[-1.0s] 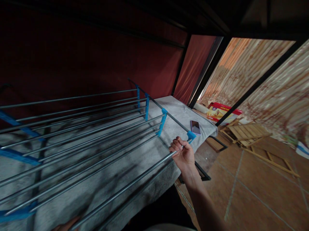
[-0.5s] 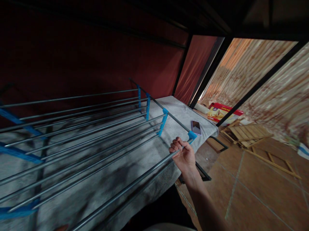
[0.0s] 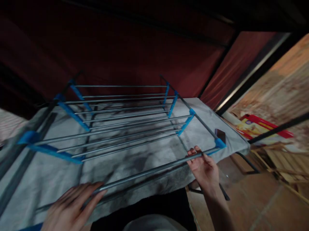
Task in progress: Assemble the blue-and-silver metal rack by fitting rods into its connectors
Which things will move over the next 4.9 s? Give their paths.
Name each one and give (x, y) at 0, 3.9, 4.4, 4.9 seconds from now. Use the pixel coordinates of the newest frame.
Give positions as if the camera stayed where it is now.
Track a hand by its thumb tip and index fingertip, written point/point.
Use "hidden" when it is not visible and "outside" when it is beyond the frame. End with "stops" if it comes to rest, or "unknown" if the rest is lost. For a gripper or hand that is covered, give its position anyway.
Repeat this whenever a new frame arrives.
thin silver metal rod: (142, 174) (146, 163) (149, 162) (148, 162)
left hand: (98, 196)/(106, 187) (113, 175)/(118, 172) (115, 174)/(120, 170) (116, 174)/(120, 172)

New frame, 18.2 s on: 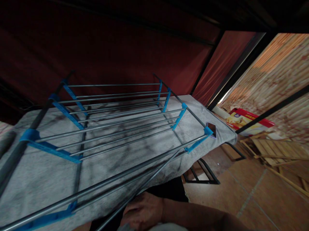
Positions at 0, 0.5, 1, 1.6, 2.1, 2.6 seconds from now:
thin silver metal rod: (147, 183) (145, 182) (140, 177) (145, 164) (144, 164) (142, 165)
right hand: (127, 229)/(121, 226) (131, 205)/(132, 198) (146, 175)/(144, 173) (154, 163)/(151, 161) (151, 164)/(149, 162) (152, 165)/(151, 161)

